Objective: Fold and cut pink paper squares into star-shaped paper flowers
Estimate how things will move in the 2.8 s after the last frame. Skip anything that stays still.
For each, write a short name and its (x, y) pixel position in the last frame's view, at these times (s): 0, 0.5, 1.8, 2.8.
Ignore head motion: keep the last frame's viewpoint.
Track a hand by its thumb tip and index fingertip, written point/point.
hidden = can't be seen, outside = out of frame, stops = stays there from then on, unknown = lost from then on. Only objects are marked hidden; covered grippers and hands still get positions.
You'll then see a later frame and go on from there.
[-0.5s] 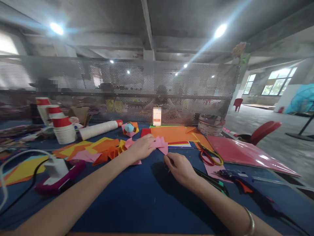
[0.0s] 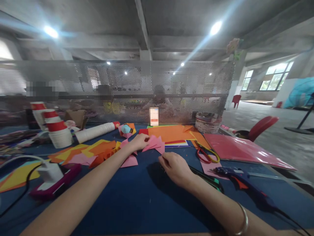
pink paper square: (152, 144) (152, 146) (154, 168) (150, 163)
left hand: (152, 142)/(151, 138) (149, 148)/(147, 144) (160, 160)/(161, 154) (157, 161)/(159, 151)
right hand: (158, 162)/(160, 157) (160, 151)/(160, 154) (157, 153)/(155, 157) (155, 159)/(156, 159)

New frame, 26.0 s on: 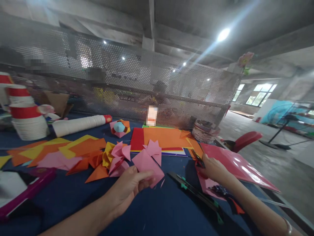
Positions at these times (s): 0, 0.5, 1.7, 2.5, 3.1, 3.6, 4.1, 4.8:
pink paper square: (148, 168) (144, 162) (143, 160) (143, 160) (143, 161) (143, 161) (143, 161) (147, 167)
red and yellow scissors: (199, 160) (182, 164) (171, 180) (171, 182) stops
left hand: (156, 171)/(150, 170) (150, 161)/(147, 161) (151, 161)/(152, 161) (151, 160)/(151, 161) (152, 160)/(151, 160) (150, 157)/(151, 158) (148, 156)/(148, 155) (153, 163)/(156, 159)
right hand: (198, 165)/(200, 160) (173, 168)/(173, 159) (157, 197)/(167, 178) (157, 194)/(168, 183) (157, 194)/(170, 189) (163, 194)/(167, 187) (157, 200)/(168, 188) (155, 202)/(167, 187)

